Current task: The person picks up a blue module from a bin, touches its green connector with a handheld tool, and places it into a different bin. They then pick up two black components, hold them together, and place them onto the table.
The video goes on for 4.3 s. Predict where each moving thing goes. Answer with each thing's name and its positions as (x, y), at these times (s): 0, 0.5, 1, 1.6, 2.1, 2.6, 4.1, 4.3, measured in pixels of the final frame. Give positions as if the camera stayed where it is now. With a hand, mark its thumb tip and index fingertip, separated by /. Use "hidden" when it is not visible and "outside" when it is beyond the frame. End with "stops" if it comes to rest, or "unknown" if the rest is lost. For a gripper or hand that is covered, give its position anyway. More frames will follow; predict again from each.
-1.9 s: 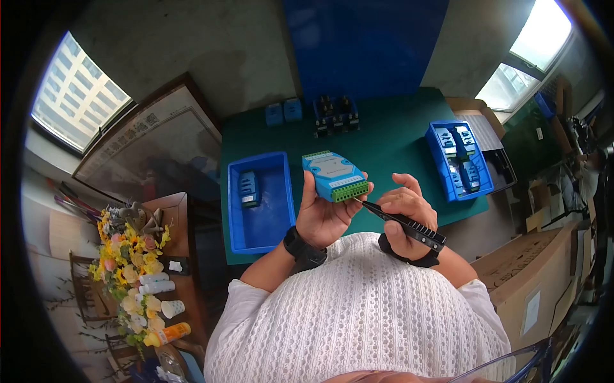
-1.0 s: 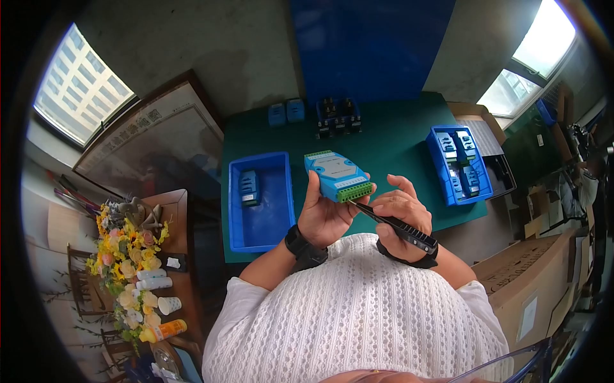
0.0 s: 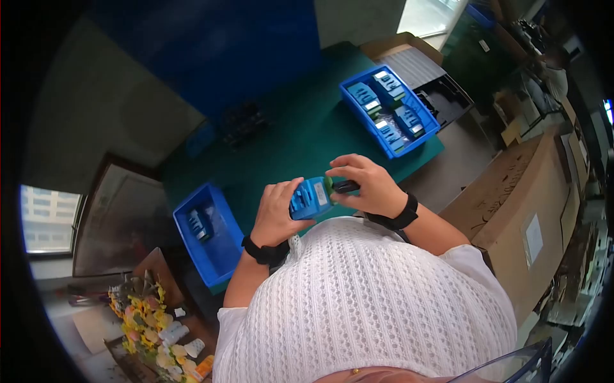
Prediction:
blue module with green connectors: (312, 197) (351, 173) (409, 106) (407, 111) stops
black tester screwdriver: (345, 187) (356, 171) (415, 107) (411, 111) (415, 108) (416, 109) (341, 129) (340, 114)
left hand: (310, 222)/(302, 179) (349, 188)/(352, 137) (307, 198)/(287, 170) (300, 204)/(283, 179) unknown
right hand: (340, 195)/(332, 173) (358, 189)/(352, 151) (408, 118)/(423, 105) (408, 123)/(422, 109) (409, 119)/(424, 108) (411, 120)/(426, 107) (326, 140)/(322, 131) (325, 124)/(318, 124)

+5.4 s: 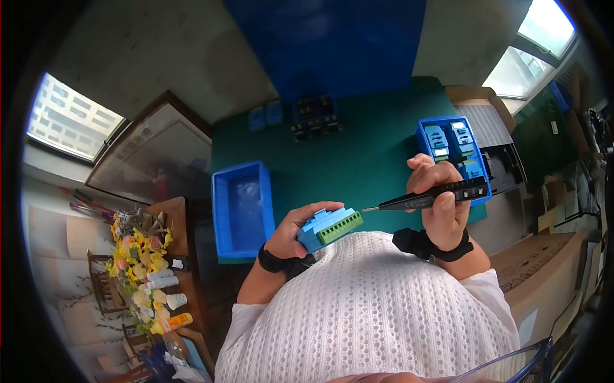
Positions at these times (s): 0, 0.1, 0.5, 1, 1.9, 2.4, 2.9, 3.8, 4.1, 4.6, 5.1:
black tester screwdriver: (429, 197) (428, 198) (418, 195) (416, 206) (412, 215) (414, 217) (409, 222) (405, 229) (403, 230) (407, 211) (400, 196)
left hand: (296, 261)/(336, 201) (295, 257)/(335, 201) (306, 264)/(335, 204) (310, 263)/(336, 209) (317, 264)/(337, 210) (318, 263)/(337, 211) unknown
right hand: (443, 200)/(416, 186) (438, 198)/(413, 188) (419, 191)/(402, 192) (400, 209)/(401, 206) (391, 219)/(396, 211) (388, 220)/(393, 213) (384, 227)/(389, 218) (377, 239)/(385, 225) (375, 240)/(383, 226) (403, 217)/(394, 202) (391, 199)/(386, 187)

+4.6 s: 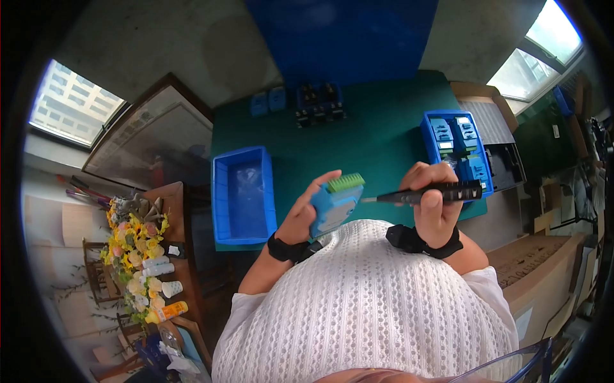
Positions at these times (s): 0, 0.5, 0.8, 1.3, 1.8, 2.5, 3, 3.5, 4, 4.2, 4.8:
blue module with green connectors: (336, 203) (329, 210) (330, 213) (331, 215) (331, 215) (333, 216) stops
black tester screwdriver: (426, 194) (418, 180) (413, 189) (406, 196) (404, 214) (407, 211) (408, 213) (400, 216) (403, 220) (407, 222) (406, 212)
left hand: (308, 209)/(340, 181) (291, 198)/(347, 195) (292, 207)/(347, 195) (296, 215)/(344, 193) (292, 217)/(344, 197) (300, 223)/(342, 190) (298, 222)/(340, 189) (298, 223)/(341, 193) (300, 221)/(344, 194) (299, 219)/(343, 194) (304, 225)/(339, 185)
right hand: (424, 199)/(413, 185) (410, 182)/(403, 170) (395, 194)/(396, 177) (378, 204)/(389, 186) (378, 216)/(384, 200) (370, 218)/(390, 196) (370, 221)/(391, 199) (368, 215)/(381, 202) (371, 215)/(384, 203) (373, 217)/(386, 206) (367, 214)/(389, 197)

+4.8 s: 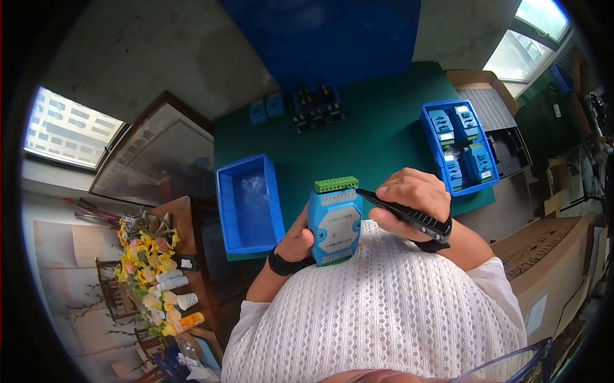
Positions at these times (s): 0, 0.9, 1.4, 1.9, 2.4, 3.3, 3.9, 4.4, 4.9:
left hand: (303, 233)/(337, 189) (303, 226)/(336, 182) (304, 229)/(340, 189) (305, 233)/(337, 188) (307, 234)/(338, 188) (319, 237)/(331, 188) stops
right hand: (362, 218)/(384, 199) (359, 217)/(380, 193) (362, 218)/(378, 205) (361, 216)/(374, 202) (365, 218)/(379, 209) (366, 216)/(378, 206) (363, 219)/(372, 208) (369, 218)/(379, 211) (364, 214)/(374, 201)

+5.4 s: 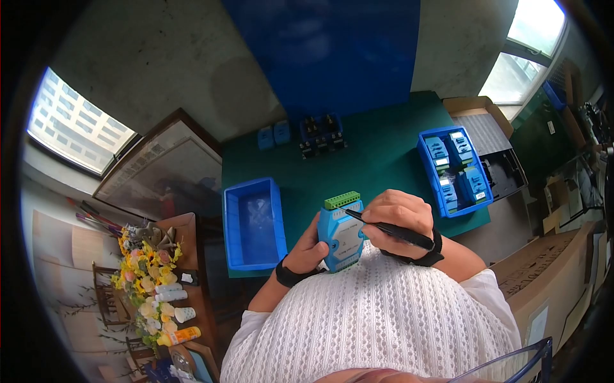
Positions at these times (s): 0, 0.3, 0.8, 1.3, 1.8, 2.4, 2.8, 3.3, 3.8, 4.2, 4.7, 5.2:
blue module with green connectors: (341, 231) (341, 231) (339, 213) (315, 188) (306, 195) (312, 195) (316, 203) (330, 215) (349, 211) (366, 211) (380, 216) (389, 213)
black tester screwdriver: (390, 229) (394, 216) (398, 199) (396, 185) (393, 208) (381, 220) (382, 234) (393, 261) (412, 261) (432, 260) (443, 252) (454, 251)
right hand: (361, 228)/(369, 218) (364, 215)/(370, 206) (380, 196)/(374, 189) (384, 182)/(379, 176) (388, 215)/(377, 207) (368, 233)/(363, 218) (363, 248)/(362, 232) (374, 272)/(373, 257) (394, 268)/(390, 256) (416, 266)/(410, 259) (424, 268)/(426, 252) (432, 265)/(436, 247)

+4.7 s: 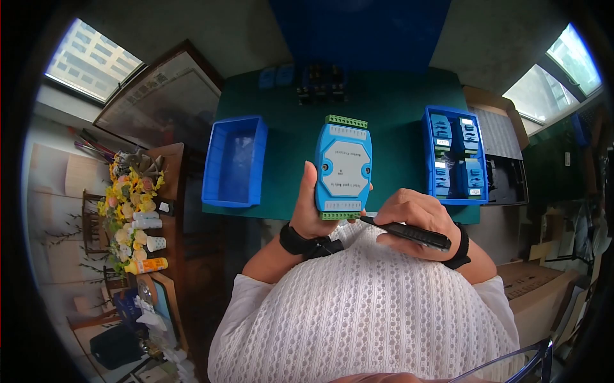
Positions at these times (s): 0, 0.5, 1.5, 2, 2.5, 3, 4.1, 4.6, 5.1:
blue module with green connectors: (343, 169) (356, 168) (290, 161) (241, 165) (238, 158) (246, 149) stops
black tester screwdriver: (405, 232) (418, 235) (340, 232) (267, 241) (250, 226) (247, 211) (240, 213) stops
left hand: (295, 160)/(357, 158) (306, 159)/(367, 157) (239, 161)/(304, 150) (198, 169)/(256, 152) (202, 156)/(252, 148) (216, 141)/(260, 142) stops
right hand: (377, 243)/(383, 224) (387, 243)/(397, 222) (301, 239)/(331, 218) (237, 243)/(260, 225) (225, 229)/(241, 211) (236, 211)/(233, 196) (222, 214)/(231, 195) (228, 211)/(227, 194) (223, 216)/(226, 196)

